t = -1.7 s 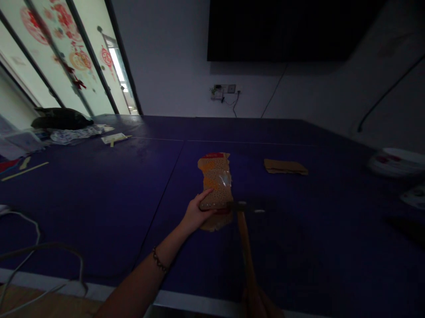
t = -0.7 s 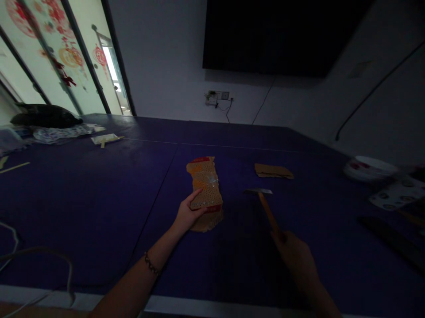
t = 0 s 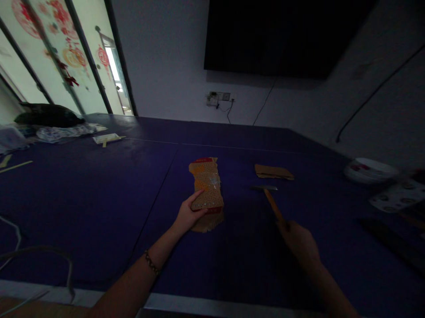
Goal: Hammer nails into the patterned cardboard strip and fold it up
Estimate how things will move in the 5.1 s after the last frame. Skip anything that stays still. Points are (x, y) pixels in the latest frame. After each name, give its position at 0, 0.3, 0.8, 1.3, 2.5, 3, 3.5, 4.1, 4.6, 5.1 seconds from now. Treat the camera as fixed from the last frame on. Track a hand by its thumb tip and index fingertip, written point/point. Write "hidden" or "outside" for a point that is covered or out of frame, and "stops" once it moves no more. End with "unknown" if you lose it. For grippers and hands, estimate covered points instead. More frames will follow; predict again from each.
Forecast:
wooden-handled hammer: (282, 221) (288, 221) (287, 221) (288, 222) (292, 233) stops
patterned cardboard strip with red tape: (207, 193) (207, 194) (207, 193) (207, 194) (208, 194) (208, 194) (208, 195) (214, 200) (217, 197) (223, 187)
left hand: (209, 210)/(204, 190) (209, 211)/(204, 191) (208, 211)/(204, 191) (209, 211)/(204, 191) (208, 212)/(204, 191) (209, 212)/(204, 191) (209, 212)/(205, 192) (211, 217)/(206, 192) (212, 212)/(212, 208) (216, 207)/(216, 197)
right hand: (278, 223)/(283, 232) (284, 221)/(290, 230) (283, 222)/(290, 232) (284, 222)/(290, 231) (290, 240)/(296, 248) (292, 240)/(298, 249) unknown

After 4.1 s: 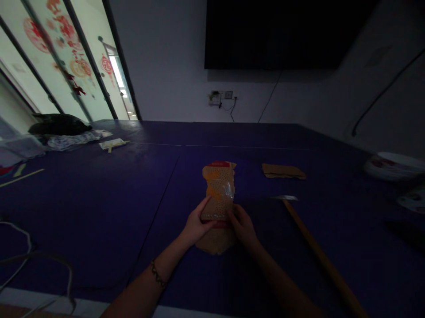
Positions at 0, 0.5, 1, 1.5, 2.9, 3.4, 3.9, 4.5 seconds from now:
patterned cardboard strip with red tape: (219, 203) (223, 201) (228, 190) (224, 188) (222, 191) (220, 192) (219, 192) (220, 187)
left hand: (216, 222)/(210, 196) (217, 217)/(217, 212) (222, 211)/(221, 200) stops
right hand: (227, 210)/(225, 208) (233, 210)/(231, 205) (232, 202)/(232, 194) (230, 202)/(230, 194) (231, 202)/(223, 202) (240, 196)/(224, 197) stops

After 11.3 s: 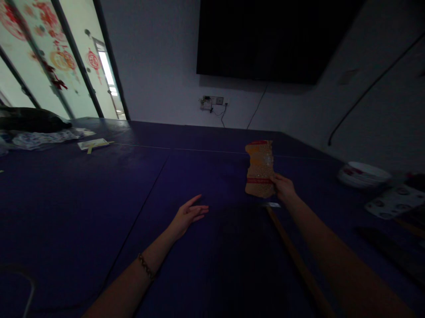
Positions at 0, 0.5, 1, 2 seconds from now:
patterned cardboard strip with red tape: (260, 169) (263, 175) stops
right hand: (267, 177)/(269, 175) (273, 177)/(271, 178) (270, 183)/(271, 184) (271, 187)/(274, 183)

